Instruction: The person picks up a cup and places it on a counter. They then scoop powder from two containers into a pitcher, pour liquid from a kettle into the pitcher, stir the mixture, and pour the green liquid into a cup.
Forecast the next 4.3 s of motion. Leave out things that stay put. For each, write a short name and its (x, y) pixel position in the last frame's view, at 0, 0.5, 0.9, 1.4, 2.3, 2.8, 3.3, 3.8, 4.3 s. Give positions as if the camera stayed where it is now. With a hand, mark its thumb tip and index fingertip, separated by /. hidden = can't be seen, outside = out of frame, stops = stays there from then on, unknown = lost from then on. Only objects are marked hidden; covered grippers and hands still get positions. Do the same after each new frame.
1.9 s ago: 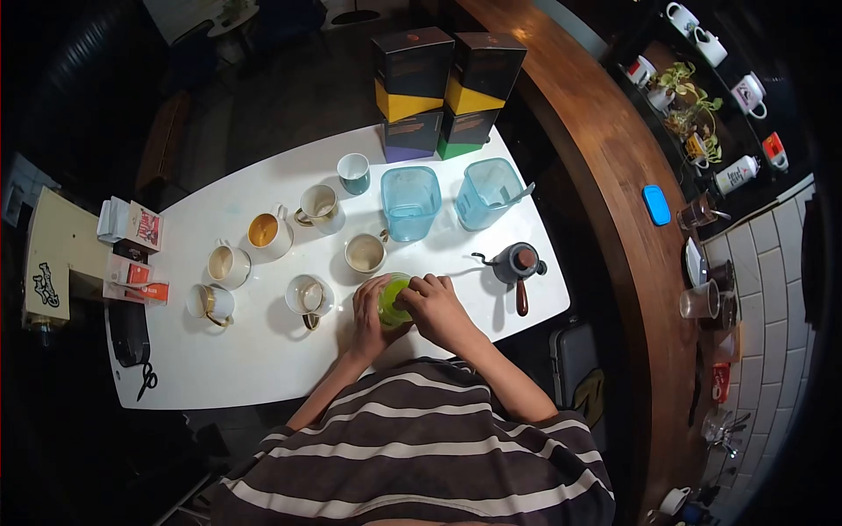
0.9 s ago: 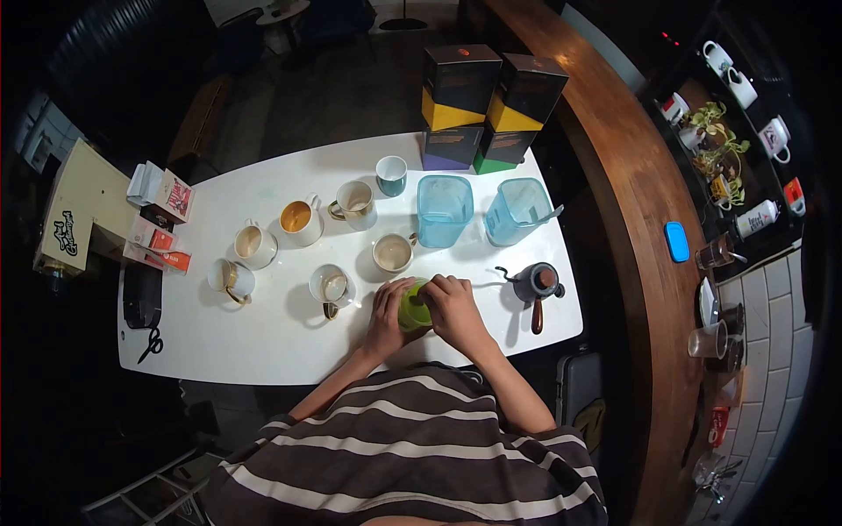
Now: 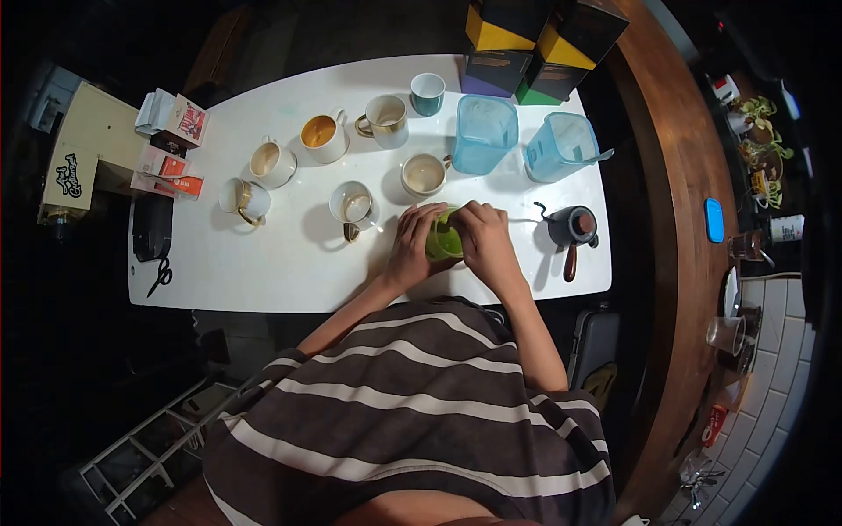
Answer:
glass pitcher: (445, 234) (443, 234) (440, 233) (433, 230) (434, 231) (418, 241) stops
metal stirring spoon: (446, 226) (450, 234) (465, 231) (457, 233) (448, 232) (455, 182) (431, 182) (439, 183) (439, 183)
left hand: (458, 254)/(443, 204) (456, 252)/(439, 204) (448, 248)/(429, 204) (445, 250)/(423, 202) (446, 249)/(425, 200) (430, 259)/(405, 215) (431, 254)/(401, 216) (433, 255)/(394, 216) (393, 285)/(363, 268)
right hand: (464, 229)/(455, 223) (469, 234)/(460, 225) (484, 237)/(479, 231) (481, 253)/(474, 243) (473, 244)/(464, 235) (487, 177)/(477, 178) (448, 173)/(445, 174) (462, 198)/(470, 187) (479, 248)/(489, 264)

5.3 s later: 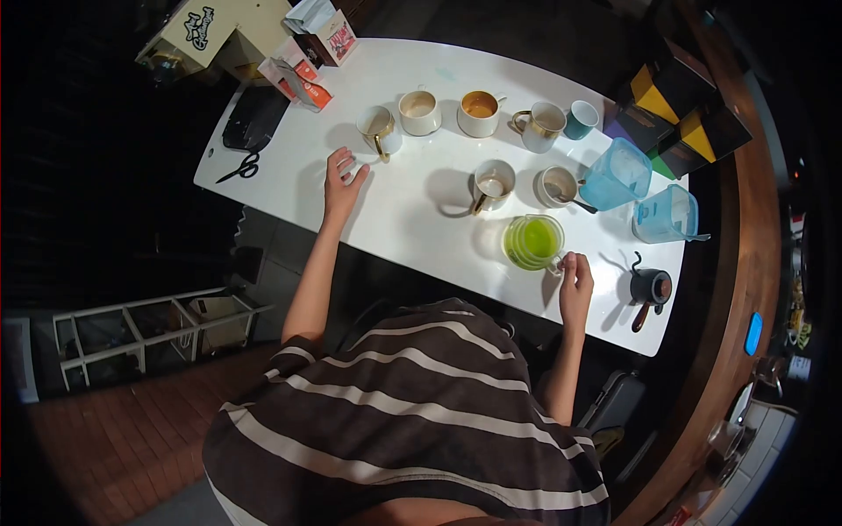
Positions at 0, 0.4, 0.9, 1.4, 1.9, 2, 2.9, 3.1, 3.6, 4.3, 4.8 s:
white mug with gold handle: (379, 131) (377, 127) (406, 164) (424, 177) stops
plain cream mug: (418, 112) (418, 112) (418, 112) (418, 112) (423, 115) (427, 121) (446, 144) stops
white mug with orange interior: (479, 112) (479, 112) (479, 112) (479, 112) (479, 112) (479, 112) (479, 112) (479, 112) (480, 112) (487, 129) (487, 130)
left hand: (368, 165)/(344, 145) (390, 145)/(365, 111) (420, 184)/(404, 148) (398, 179)/(392, 125) (420, 131)/(414, 102) (421, 137)/(417, 107) (421, 128)/(430, 128) (422, 102)/(429, 98) (474, 87)/(477, 93) (472, 94)/(476, 107) (536, 86)/(535, 97)
right hand: (571, 250)/(563, 261) (561, 252)/(545, 267) stops

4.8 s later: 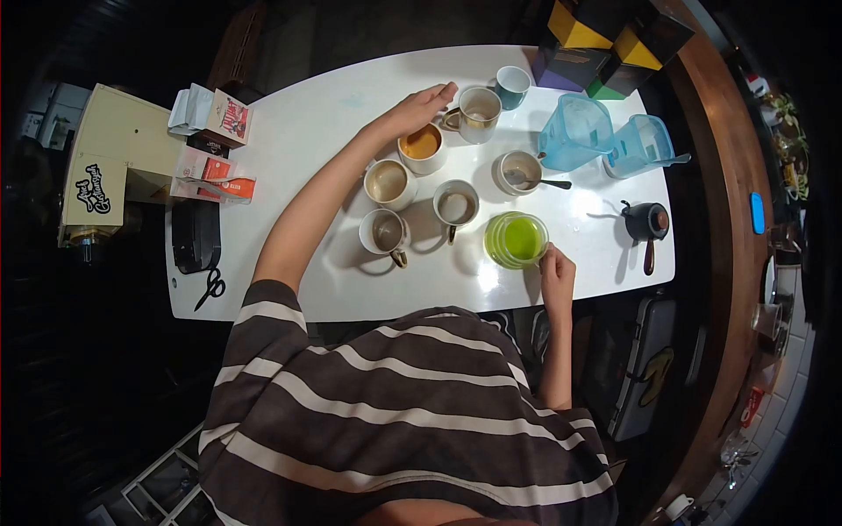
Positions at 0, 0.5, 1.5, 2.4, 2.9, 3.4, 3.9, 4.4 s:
glass pitcher: (516, 239) (524, 244) (530, 243) (535, 245) (534, 245) (532, 248) (555, 259) (669, 273)
teal paper cup: (510, 87) (510, 87) (510, 87) (512, 86) (436, 33) (310, 236) (413, 298) (575, 275)
left hand: (452, 81)/(455, 88) (455, 81)/(460, 94) (499, 75)/(516, 51) (510, 102)/(527, 74) (450, 55)/(442, 19) (343, 251)/(304, 199) (452, 316)/(407, 261) (587, 310)/(582, 244)
right hand: (551, 239)/(544, 265) (559, 233)/(551, 251) (566, 238)/(560, 254) (567, 250)/(558, 274) (571, 245)/(562, 270) (565, 238)/(566, 266) (588, 227)/(594, 256) (710, 221)/(706, 260)

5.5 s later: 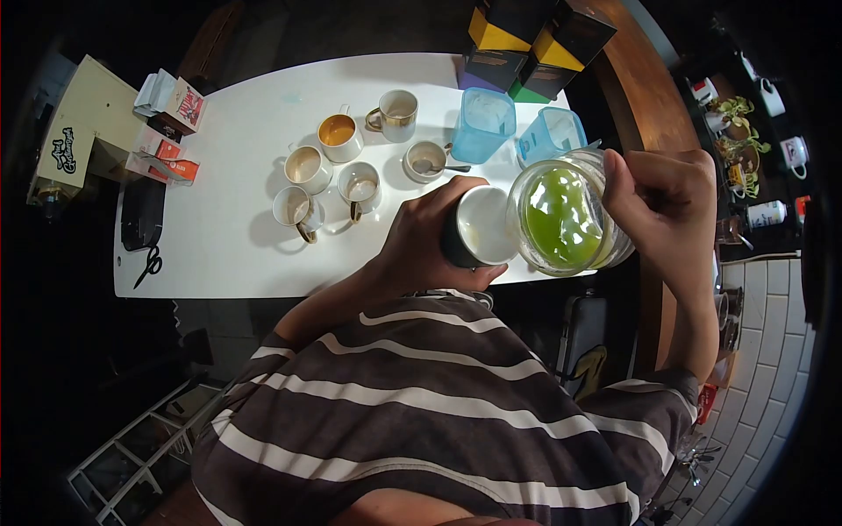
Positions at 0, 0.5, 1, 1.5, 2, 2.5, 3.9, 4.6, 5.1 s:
glass pitcher: (568, 214) (564, 215) (562, 216) (556, 214) (555, 214) (555, 210) (549, 186) (547, 198) (555, 200)
teal paper cup: (484, 226) (485, 228) (488, 232) (487, 234) (489, 237) (492, 240) (485, 234) (469, 234) (464, 234)
right hand: (601, 156)/(631, 197) (592, 158)/(612, 194) (584, 165)/(605, 192) (573, 168)/(596, 194) (570, 173)/(595, 199) (573, 185)/(611, 219) (534, 242)/(583, 264) (513, 305)/(582, 303) (586, 212)/(620, 246)

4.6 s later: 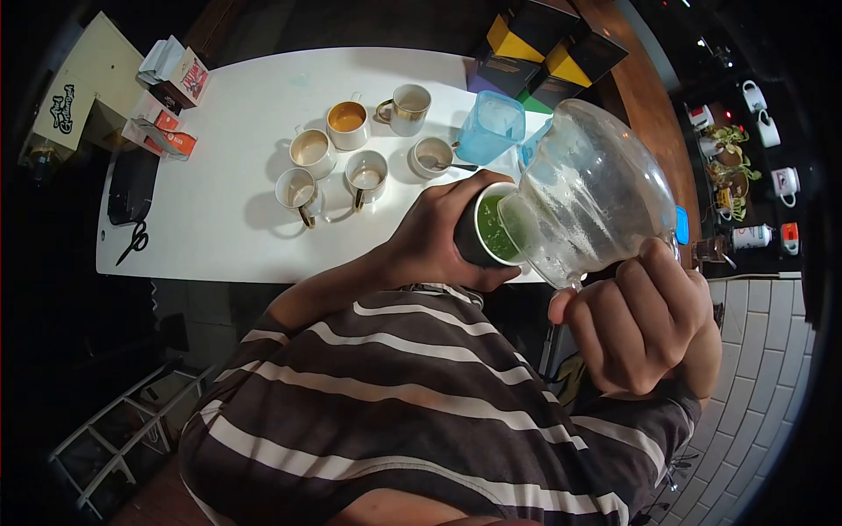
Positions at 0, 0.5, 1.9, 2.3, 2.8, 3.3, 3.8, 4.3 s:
glass pitcher: (589, 195) (595, 197) (424, 223) (419, 222) (420, 224) (420, 225) (418, 222) (443, 217)
teal paper cup: (495, 226) (491, 225) (252, 95) (258, 89) stops
left hand: (509, 277)/(510, 182) (495, 275)/(501, 186) (269, 99)/(250, 81) (273, 89)/(255, 76) (274, 87)/(257, 75) (219, 137)/(199, 126) (399, 257)/(392, 216) (435, 241)/(418, 199)
right hand: (560, 286)/(609, 291) (625, 209)/(644, 242) (466, 211)/(462, 240) (461, 211)/(456, 240) (459, 215)/(452, 239) (461, 221)/(451, 242) (454, 223)/(451, 234) (481, 232)/(478, 230)

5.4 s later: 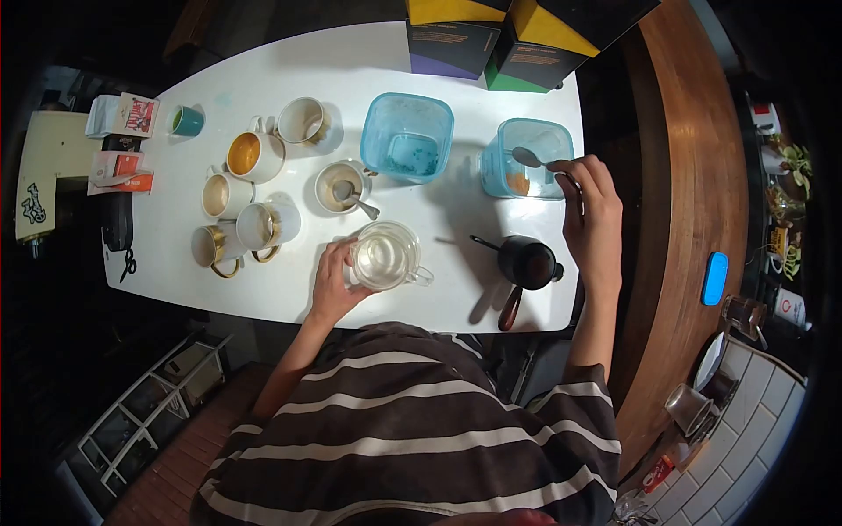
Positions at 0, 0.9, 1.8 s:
right hand: (563, 179)/(559, 164) (557, 173)/(553, 160) (575, 166)/(587, 144)

